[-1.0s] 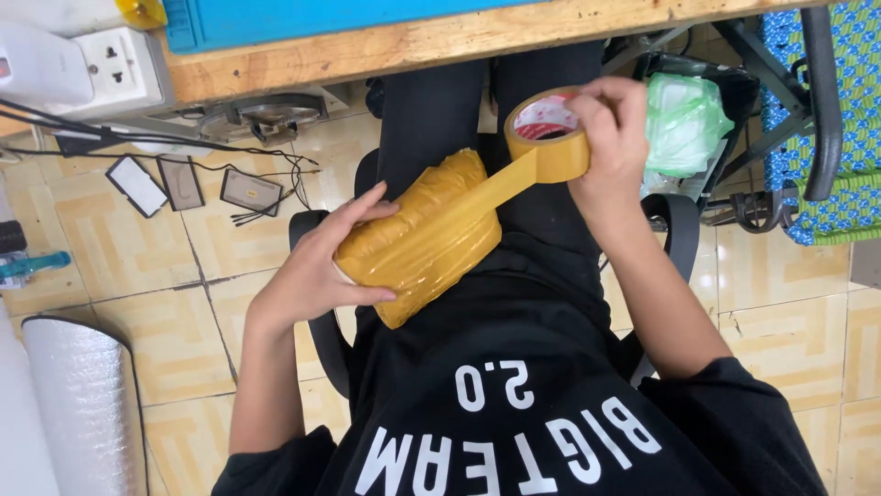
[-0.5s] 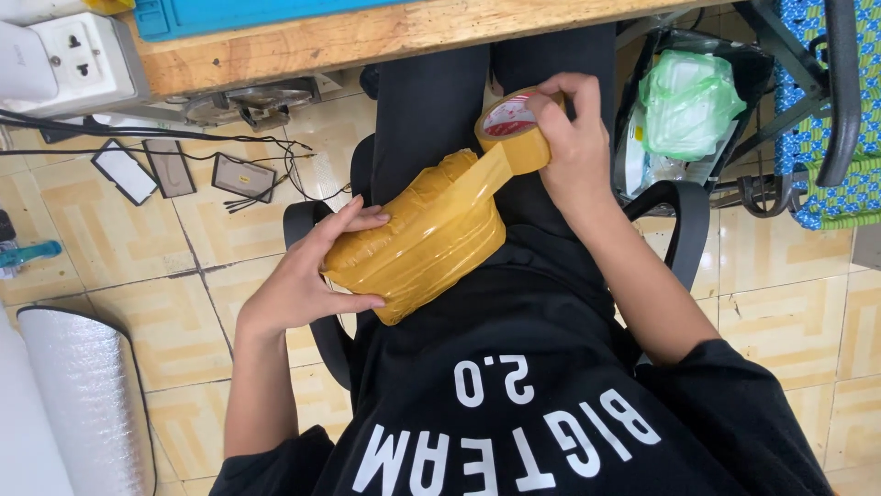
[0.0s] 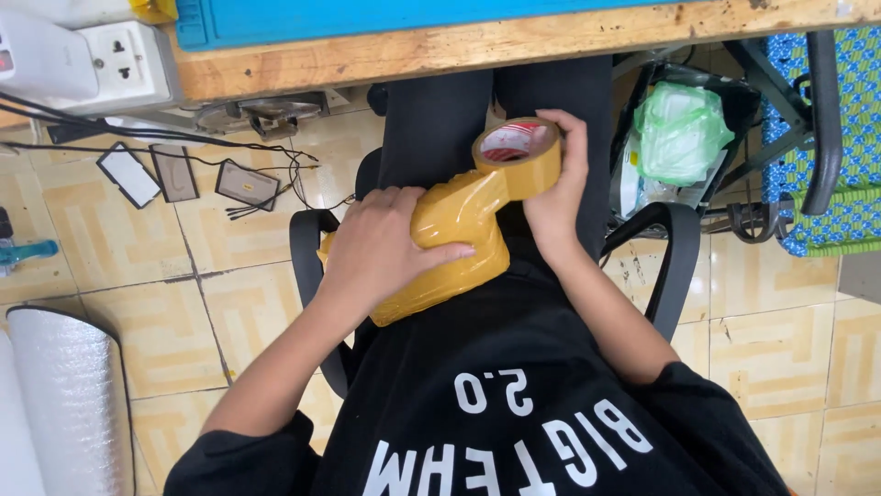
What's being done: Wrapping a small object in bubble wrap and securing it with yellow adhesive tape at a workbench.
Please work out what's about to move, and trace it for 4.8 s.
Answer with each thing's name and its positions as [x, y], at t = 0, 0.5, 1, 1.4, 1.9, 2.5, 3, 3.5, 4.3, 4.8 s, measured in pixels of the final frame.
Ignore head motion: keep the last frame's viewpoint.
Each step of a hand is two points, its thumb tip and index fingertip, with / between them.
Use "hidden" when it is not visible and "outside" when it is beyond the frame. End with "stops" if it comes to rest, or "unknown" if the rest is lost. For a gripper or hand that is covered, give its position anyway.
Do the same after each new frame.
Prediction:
yellow tape-wrapped package: [420, 252] [469, 259] [481, 268] [477, 271] [479, 277] [489, 276] [451, 252] [454, 179] [486, 200] [481, 202]
roll of yellow adhesive tape: [518, 158] [616, 321] [623, 293] [596, 262] [589, 259] [573, 251] [524, 251] [466, 288] [510, 305] [543, 254]
left hand: [474, 257]/[421, 201] [526, 378]/[522, 244] [541, 336]/[527, 262] [520, 303]/[515, 278] [543, 301]/[507, 280] [527, 314]/[499, 293] [465, 291]/[385, 202] [467, 191]/[409, 87] [486, 198]/[455, 123] [484, 215]/[469, 127]
right hand: [541, 129]/[543, 112] [617, 287]/[552, 254] [646, 245]/[608, 231] [580, 214]/[567, 216] [567, 220]/[558, 218] [553, 217]/[553, 202] [512, 210]/[514, 199] [464, 261]/[453, 238] [505, 280]/[503, 249] [539, 220]/[536, 203]

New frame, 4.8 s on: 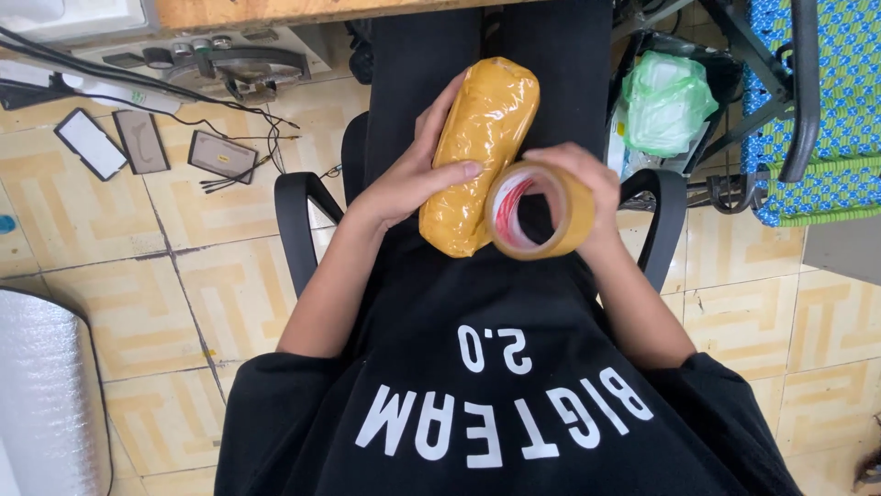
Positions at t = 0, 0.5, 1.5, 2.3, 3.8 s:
yellow tape-wrapped package: [478, 156] [494, 178] [532, 222] [521, 207] [492, 180]
roll of yellow adhesive tape: [540, 209] [604, 161] [615, 133] [567, 98] [586, 108]
left hand: [481, 167]/[465, 77] [499, 203]/[480, 100] [498, 286]/[517, 198] [525, 251]/[510, 149] [484, 200]/[467, 118]
right hand: [537, 174]/[534, 156] [640, 93]/[644, 99] [605, 52]/[632, 17] [528, 53]/[558, 35] [631, 82]/[603, 30]

